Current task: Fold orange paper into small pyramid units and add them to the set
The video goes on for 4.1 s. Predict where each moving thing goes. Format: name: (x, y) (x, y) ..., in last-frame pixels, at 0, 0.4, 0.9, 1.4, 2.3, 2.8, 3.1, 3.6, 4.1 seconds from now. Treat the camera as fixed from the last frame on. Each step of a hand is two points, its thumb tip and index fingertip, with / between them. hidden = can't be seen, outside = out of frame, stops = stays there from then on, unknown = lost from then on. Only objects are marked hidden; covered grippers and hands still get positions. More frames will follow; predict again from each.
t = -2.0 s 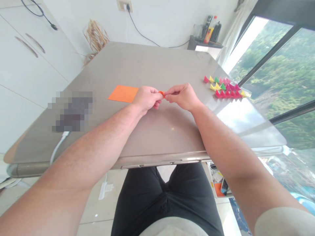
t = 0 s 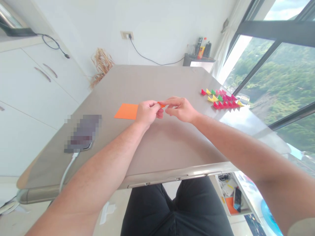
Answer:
small folded orange paper unit: (162, 104) (160, 102) (163, 105) (163, 109) (164, 113) (164, 114) (164, 113) (163, 110) (161, 106)
left hand: (163, 104)/(163, 108) (162, 101)/(161, 105) (165, 105)/(164, 107) (167, 108)/(161, 110) (167, 111)/(161, 114) (167, 110)/(162, 115) (167, 110)/(162, 115) (165, 105)/(161, 112) (165, 107)/(161, 110)
right hand: (168, 111)/(160, 106) (166, 108)/(157, 104) (166, 106)/(167, 107) (164, 109)/(167, 111) stops

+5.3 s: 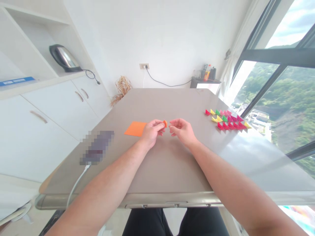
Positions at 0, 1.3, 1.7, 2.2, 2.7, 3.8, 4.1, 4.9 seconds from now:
small folded orange paper unit: (165, 123) (169, 129) (169, 127) (167, 126) (167, 126) (165, 123) stops
left hand: (166, 124)/(163, 125) (168, 128)/(170, 130) (166, 123)/(165, 125) (164, 120)/(163, 122) (165, 121)/(164, 124) (169, 125)/(167, 126) (168, 125)/(166, 126) (167, 123)/(165, 124)
right hand: (169, 128)/(170, 125) (169, 129)/(171, 130) (171, 126)/(174, 126) (170, 127)/(171, 124) (168, 130)/(171, 130) (168, 127)/(168, 128) stops

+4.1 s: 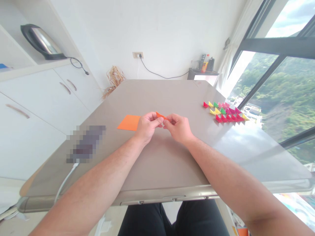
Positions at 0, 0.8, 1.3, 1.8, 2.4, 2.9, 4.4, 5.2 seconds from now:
small folded orange paper unit: (160, 116) (161, 116) (163, 115) (162, 115) (164, 118) (163, 117) (166, 119) (166, 118)
left hand: (165, 118)/(162, 120) (163, 116)/(161, 117) (165, 117)/(163, 119) (163, 117)/(162, 119) (161, 113)/(161, 114) (163, 114)/(163, 113) (165, 120)/(166, 117) (165, 120)/(166, 117)

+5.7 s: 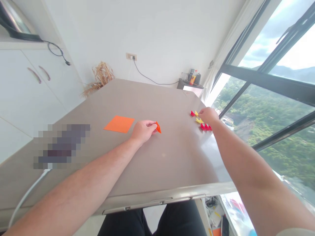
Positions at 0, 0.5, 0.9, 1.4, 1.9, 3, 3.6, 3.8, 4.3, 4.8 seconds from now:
small folded orange paper unit: (158, 128) (158, 127) (159, 128) (158, 128) (158, 127) (169, 125) (193, 118) stops
left hand: (157, 126)/(157, 124) (158, 127)/(158, 126) (158, 126)/(158, 126) (158, 127)/(158, 127) (158, 126)/(157, 126) (161, 128)/(160, 126) (162, 130)/(161, 131) stops
right hand: (200, 116)/(198, 116) (202, 119)/(203, 121) (201, 121)/(202, 121) (200, 119)/(202, 119) (195, 111)/(195, 114) (174, 129)/(172, 132) (197, 121)/(196, 123) stops

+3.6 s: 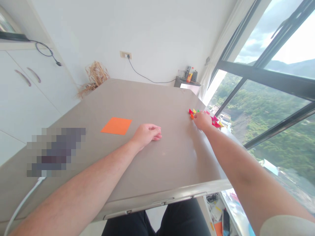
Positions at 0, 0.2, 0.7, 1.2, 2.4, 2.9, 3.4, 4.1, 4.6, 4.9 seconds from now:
orange paper sheet: (117, 126) (117, 126) (117, 126) (117, 126) (117, 126) (117, 126) (122, 127) (122, 122) (140, 123) (155, 128)
left hand: (162, 130)/(161, 131) (162, 130)/(161, 131) (164, 131)/(161, 131) (164, 131)/(162, 132) (163, 131)/(161, 132) (153, 125)/(153, 128) (123, 131)/(118, 123) (118, 121)/(115, 118) (136, 120)/(134, 121) (151, 127)/(149, 127)
right hand: (196, 119)/(195, 121) (196, 119)/(195, 121) (197, 120)/(195, 121) (195, 119)/(194, 121) (195, 118)/(195, 120) (156, 124)/(159, 130) (132, 126)/(131, 120) (129, 119)/(135, 115) (150, 118)/(153, 120) (165, 122)/(169, 126)

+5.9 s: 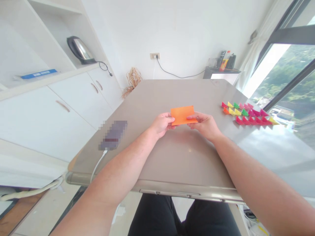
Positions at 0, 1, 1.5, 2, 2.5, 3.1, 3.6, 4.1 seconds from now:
orange paper sheet: (183, 115) (185, 115) (184, 116) (184, 116) (184, 116) (184, 116) (184, 117) (191, 132)
left hand: (175, 120)/(177, 117) (179, 114)/(177, 116) (178, 114)/(176, 116) (178, 113)/(176, 116) (178, 114)/(176, 116) (179, 113)/(176, 116) (178, 114)/(175, 117) (187, 124)/(182, 126)
right hand: (188, 125)/(187, 120) (190, 117)/(191, 120) (189, 117)/(192, 121) (189, 117)/(192, 122) (189, 117)/(192, 122) (189, 117)/(192, 122) (192, 115)/(193, 110) (184, 123)/(188, 126)

